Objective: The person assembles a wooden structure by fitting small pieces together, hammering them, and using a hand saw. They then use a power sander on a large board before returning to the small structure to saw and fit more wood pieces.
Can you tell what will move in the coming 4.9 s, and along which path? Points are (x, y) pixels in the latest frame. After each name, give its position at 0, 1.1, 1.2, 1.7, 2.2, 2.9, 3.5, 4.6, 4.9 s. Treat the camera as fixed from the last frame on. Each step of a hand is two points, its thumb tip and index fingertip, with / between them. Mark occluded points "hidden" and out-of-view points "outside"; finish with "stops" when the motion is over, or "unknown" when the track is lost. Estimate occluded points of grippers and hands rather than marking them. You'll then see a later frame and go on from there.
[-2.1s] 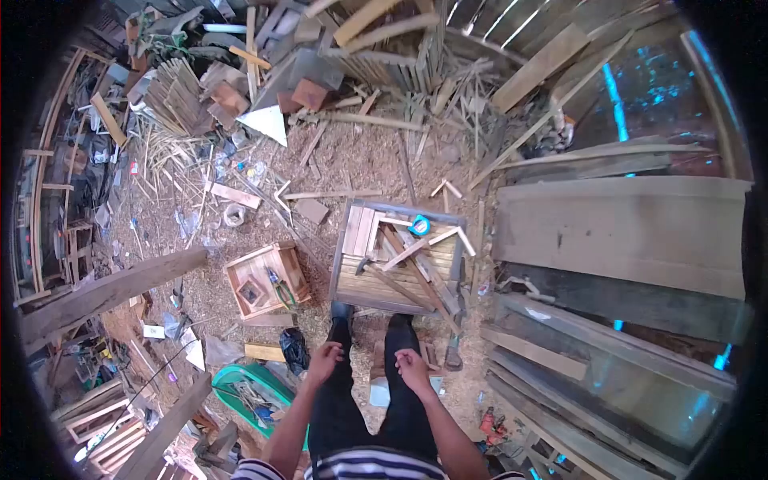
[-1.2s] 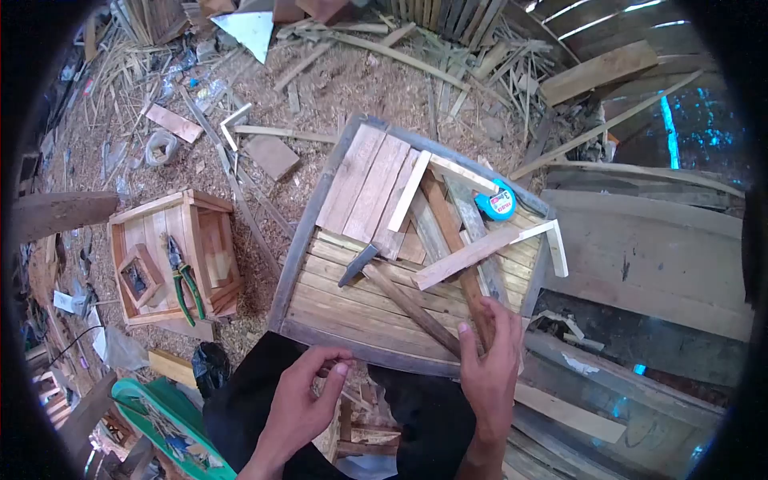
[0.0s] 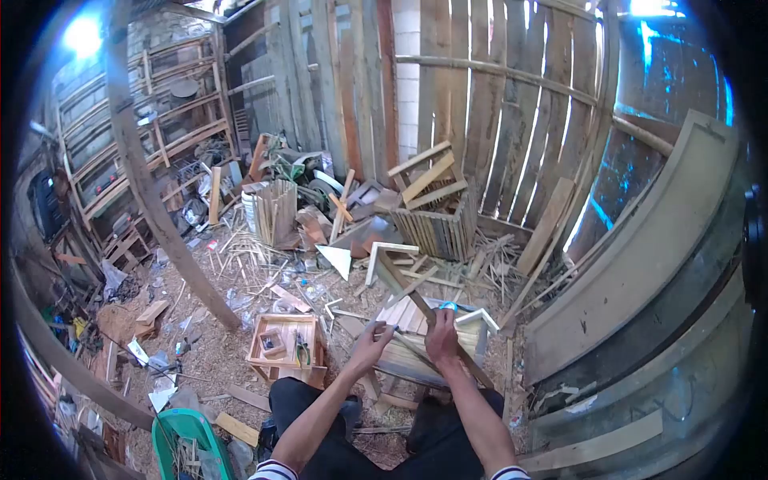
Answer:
wooden frame assembly with long brown strip and short crosspieces: (414, 300) (372, 314) (370, 318) (371, 323) (387, 339) (374, 337) (377, 334) (380, 339) (379, 343)
left hand: (390, 332)/(385, 327) (349, 319)/(357, 305) (354, 327)/(360, 311) (375, 340)/(364, 311) (374, 354)/(390, 334) (375, 343)/(372, 332) (375, 346)/(373, 332) (385, 357)/(388, 333) (376, 367)/(394, 341)
right hand: (433, 324)/(436, 313) (376, 339)/(385, 310) (377, 340)/(385, 312) (439, 311)/(431, 313) (417, 333)/(417, 327) (402, 339)/(404, 329) (387, 333)/(403, 325) (400, 335)/(414, 333) (413, 336)/(418, 341)

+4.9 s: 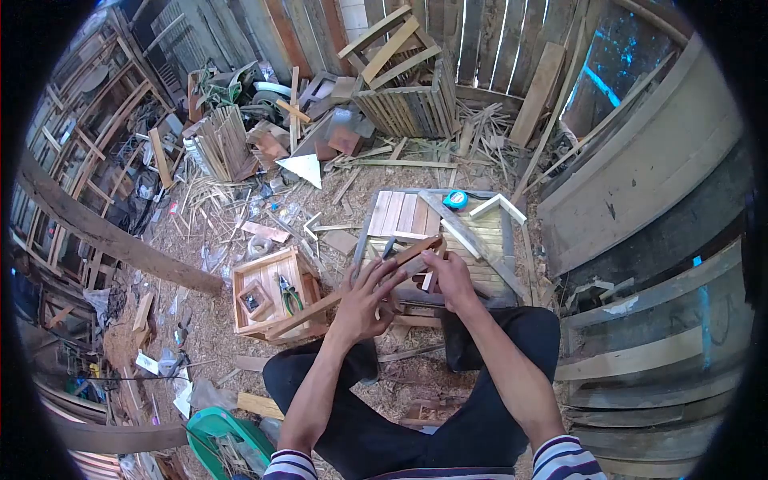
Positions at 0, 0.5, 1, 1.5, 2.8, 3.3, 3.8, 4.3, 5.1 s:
wooden frame assembly with long brown strip and short crosspieces: (382, 271) (387, 265) (373, 275) (385, 289) (376, 289) (373, 289) (372, 282) (384, 285) (368, 275)
hammer with wooden handle: (414, 266) (414, 266) (414, 266) (414, 266) (414, 266) (414, 266) (414, 266) (414, 266) (451, 223)
left hand: (387, 312)/(404, 272) (397, 311)/(404, 270) (386, 297)/(376, 262) (372, 286)/(376, 275) (370, 327)/(371, 282) (380, 326)/(380, 277) (381, 301)/(399, 273) (376, 299)/(400, 279) (360, 290)/(385, 270)
right hand: (427, 253)/(432, 256) (422, 256)/(432, 248) (439, 251)/(448, 251) (433, 252)/(423, 256) (427, 282)/(421, 257) (433, 281)/(426, 253) (446, 258)/(447, 251) (431, 269)/(439, 261) (457, 253)/(460, 249)

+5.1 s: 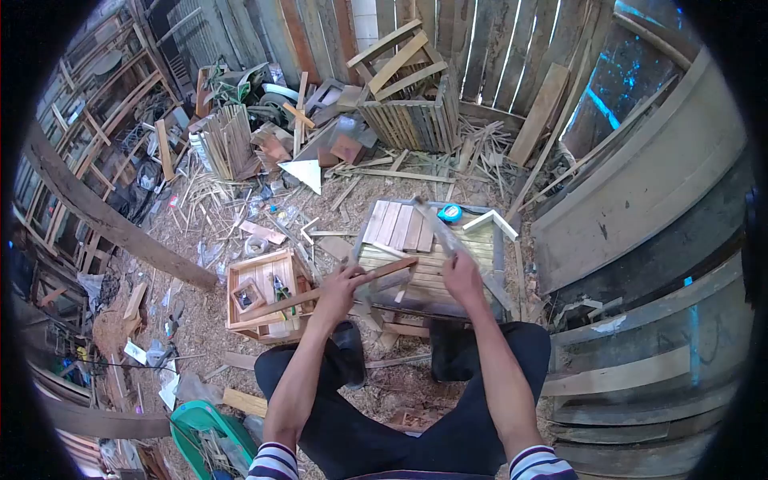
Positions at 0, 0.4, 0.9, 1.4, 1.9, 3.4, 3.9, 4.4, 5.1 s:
wooden frame assembly with long brown strip and short crosspieces: (360, 281) (398, 277) (400, 278) (400, 278) (400, 278) (440, 276) (426, 272) (353, 270) (387, 254)
hammer with wooden handle: (442, 233) (446, 220) (424, 218) (439, 217) (471, 218) (529, 295) (507, 287) (418, 292) (419, 302)
left hand: (352, 293)/(377, 276) (405, 287)/(422, 268) (364, 253)/(367, 250) (369, 252)/(373, 253) (374, 245)/(376, 243) (424, 257)/(426, 253) (404, 253)/(407, 251) (330, 236)/(336, 228) (343, 295)/(345, 292)
right hand: (447, 264)/(451, 260) (448, 247)/(455, 246) (435, 252)/(440, 246) (442, 248)/(448, 244) (468, 245)/(475, 246) (504, 303)/(512, 303) (481, 297)/(494, 294) (404, 297)/(409, 298) (402, 289)/(399, 277)

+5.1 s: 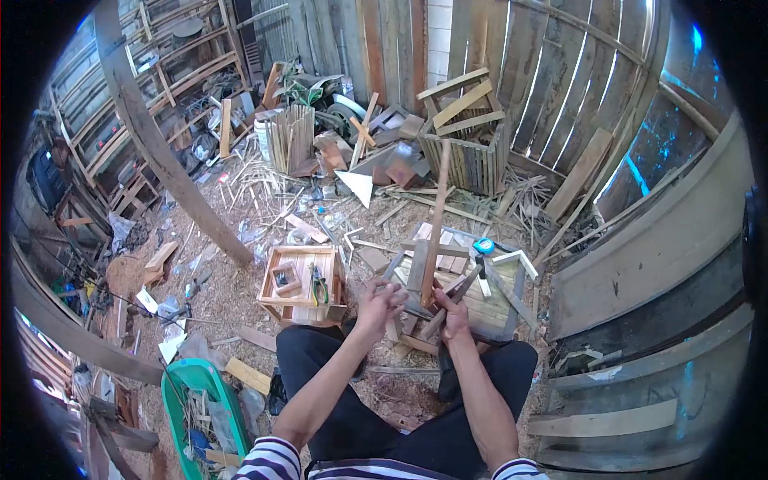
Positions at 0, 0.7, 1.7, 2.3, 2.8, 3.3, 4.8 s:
wooden frame assembly with long brown strip and short crosspieces: (430, 262) (405, 262) (394, 267) (400, 263) stops
hammer with wooden handle: (454, 295) (420, 303) (425, 274) (396, 266) (397, 265) (397, 266) (392, 282)
left hand: (387, 286)/(388, 284) (375, 282)/(375, 280) (374, 275)/(374, 274) (377, 280)/(377, 280) (369, 275)/(369, 273) (371, 274)/(373, 273) (374, 280)/(373, 276)
right hand: (437, 292)/(434, 283) (400, 290)/(407, 289) (412, 287)/(417, 292) (386, 286)/(397, 281) (385, 285)/(397, 280) (388, 285)/(395, 283) (399, 301)/(408, 297)

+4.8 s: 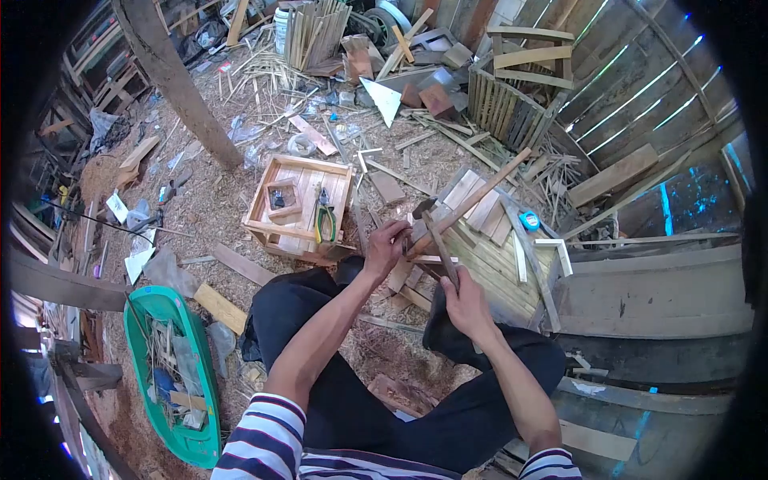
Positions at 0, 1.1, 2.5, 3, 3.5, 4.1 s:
left hand: (410, 233)/(409, 227) (399, 218)/(399, 211) (407, 231)/(408, 227) stops
right hand: (447, 278)/(455, 273) (452, 292)/(460, 288) (451, 292)/(460, 289) (445, 280)/(455, 275) stops

